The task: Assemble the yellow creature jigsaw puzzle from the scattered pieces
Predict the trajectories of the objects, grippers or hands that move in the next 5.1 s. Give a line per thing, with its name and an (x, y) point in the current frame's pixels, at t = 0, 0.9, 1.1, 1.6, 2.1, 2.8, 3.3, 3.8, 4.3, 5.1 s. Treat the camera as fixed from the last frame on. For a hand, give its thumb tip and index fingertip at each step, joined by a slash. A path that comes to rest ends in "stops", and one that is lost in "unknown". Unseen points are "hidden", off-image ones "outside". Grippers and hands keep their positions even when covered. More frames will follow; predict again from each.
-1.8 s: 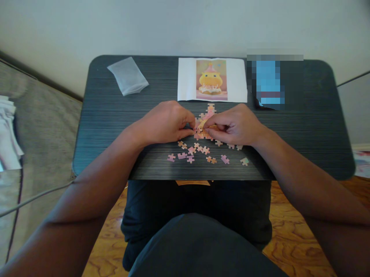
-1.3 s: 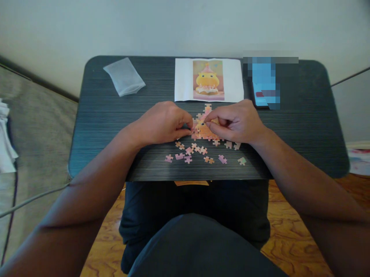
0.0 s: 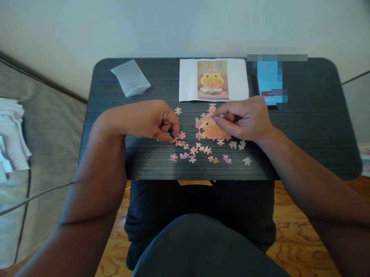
left hand: (175, 139)/(176, 140) (194, 149)/(197, 151) (192, 151)/(195, 155) (201, 147)/(201, 151) (196, 148)/(197, 149) (168, 105)/(169, 103) (163, 119)/(166, 111) (164, 119)/(168, 112) (174, 100)/(174, 100) (173, 96)/(168, 103)
right hand: (215, 120)/(214, 121) (216, 118)/(215, 119) (218, 117)/(216, 118) (220, 114)/(218, 115) (220, 115)/(219, 115) (233, 102)/(232, 104) (242, 98)/(241, 98) (241, 96)/(240, 97) (241, 98)/(241, 96) (243, 95)/(242, 95)

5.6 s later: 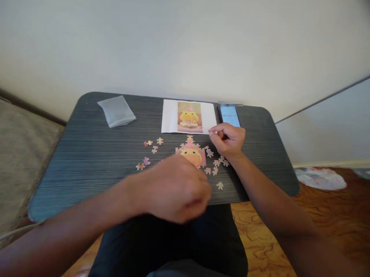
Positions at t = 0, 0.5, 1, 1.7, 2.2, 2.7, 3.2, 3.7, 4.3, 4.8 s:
left hand: (206, 192)/(193, 201) (250, 242)/(244, 242) (232, 230)/(222, 227) (226, 221)/(219, 220) (224, 226)/(214, 222) (220, 224)/(212, 222) (224, 232)/(215, 228) (166, 137)/(169, 138) (163, 133)/(166, 135) (163, 133)/(167, 136)
right hand: (212, 134)/(210, 135) (212, 135)/(210, 137) (214, 155)/(209, 148) (216, 155)/(208, 149) (220, 153)/(213, 151) (225, 180)/(216, 172) (220, 187)/(214, 178) (220, 185)/(217, 178) (244, 154)/(241, 145) (241, 126)/(244, 120)

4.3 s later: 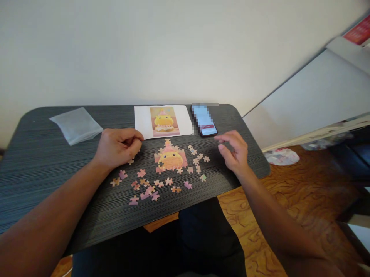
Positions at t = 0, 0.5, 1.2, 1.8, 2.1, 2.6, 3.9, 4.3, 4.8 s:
left hand: (138, 142)/(143, 143) (138, 141)/(143, 143) (135, 141)/(141, 141) (140, 147)/(144, 145) (141, 148)/(143, 144) (141, 152)/(143, 146) (143, 147)/(141, 146) (140, 150)/(140, 147) (140, 149)/(141, 148)
right hand: (218, 147)/(215, 140) (212, 123)/(214, 118) (221, 122)/(221, 120) (221, 122)/(221, 126) (224, 121)/(223, 126) (225, 122)/(222, 125) (206, 139)/(208, 140) stops

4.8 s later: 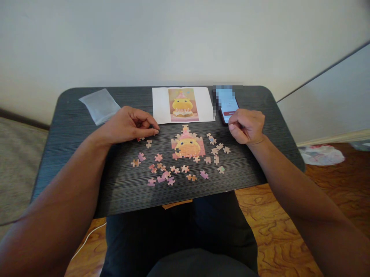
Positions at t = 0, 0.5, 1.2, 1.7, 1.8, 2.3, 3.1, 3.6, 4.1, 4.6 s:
left hand: (158, 133)/(158, 132) (156, 132)/(157, 131) (157, 131)/(157, 131) (158, 131)/(158, 133) (158, 131)/(157, 133) (151, 124)/(150, 127) (145, 135)/(139, 126) (144, 134)/(138, 125) (136, 135)/(140, 140) (139, 134)/(141, 139)
right hand: (229, 126)/(232, 129) (229, 126)/(232, 129) (230, 126)/(232, 128) (229, 127)/(231, 129) (229, 128)/(231, 130) (225, 130)/(226, 132) (221, 126)/(222, 115) (221, 126)/(222, 115) unknown

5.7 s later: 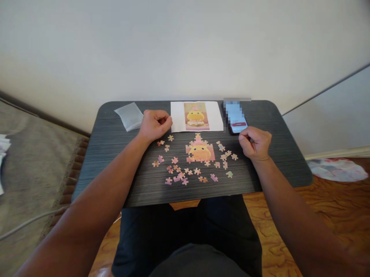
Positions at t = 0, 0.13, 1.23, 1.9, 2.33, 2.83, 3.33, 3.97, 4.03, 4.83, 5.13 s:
pink jigsaw puzzle piece: (185, 181) (185, 181) (185, 181) (185, 181) (186, 182) (186, 184) (185, 185) (190, 189) stops
left hand: (171, 119)/(166, 127) (171, 119)/(165, 126) (174, 123)/(167, 129) stops
right hand: (240, 137)/(243, 143) (241, 136)/(243, 142) (214, 179)/(207, 176) (195, 190)/(190, 176) (195, 194)/(188, 183) (200, 194)/(196, 191) (189, 192)/(187, 183) (192, 191)/(193, 190) (192, 191)/(193, 190) (196, 191)/(189, 186) (195, 189)/(188, 188)

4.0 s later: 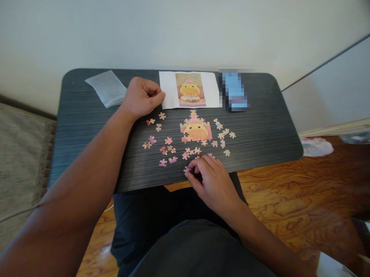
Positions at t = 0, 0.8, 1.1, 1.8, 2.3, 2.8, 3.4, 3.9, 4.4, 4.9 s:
right hand: (188, 172)/(189, 171) (193, 171)/(186, 167) (191, 170)/(184, 169) (188, 171)/(189, 170) (187, 174)/(189, 171) (191, 171)/(189, 170) (193, 171)/(192, 172) (191, 172)/(190, 171) (196, 172)/(188, 171) (200, 173)/(192, 169)

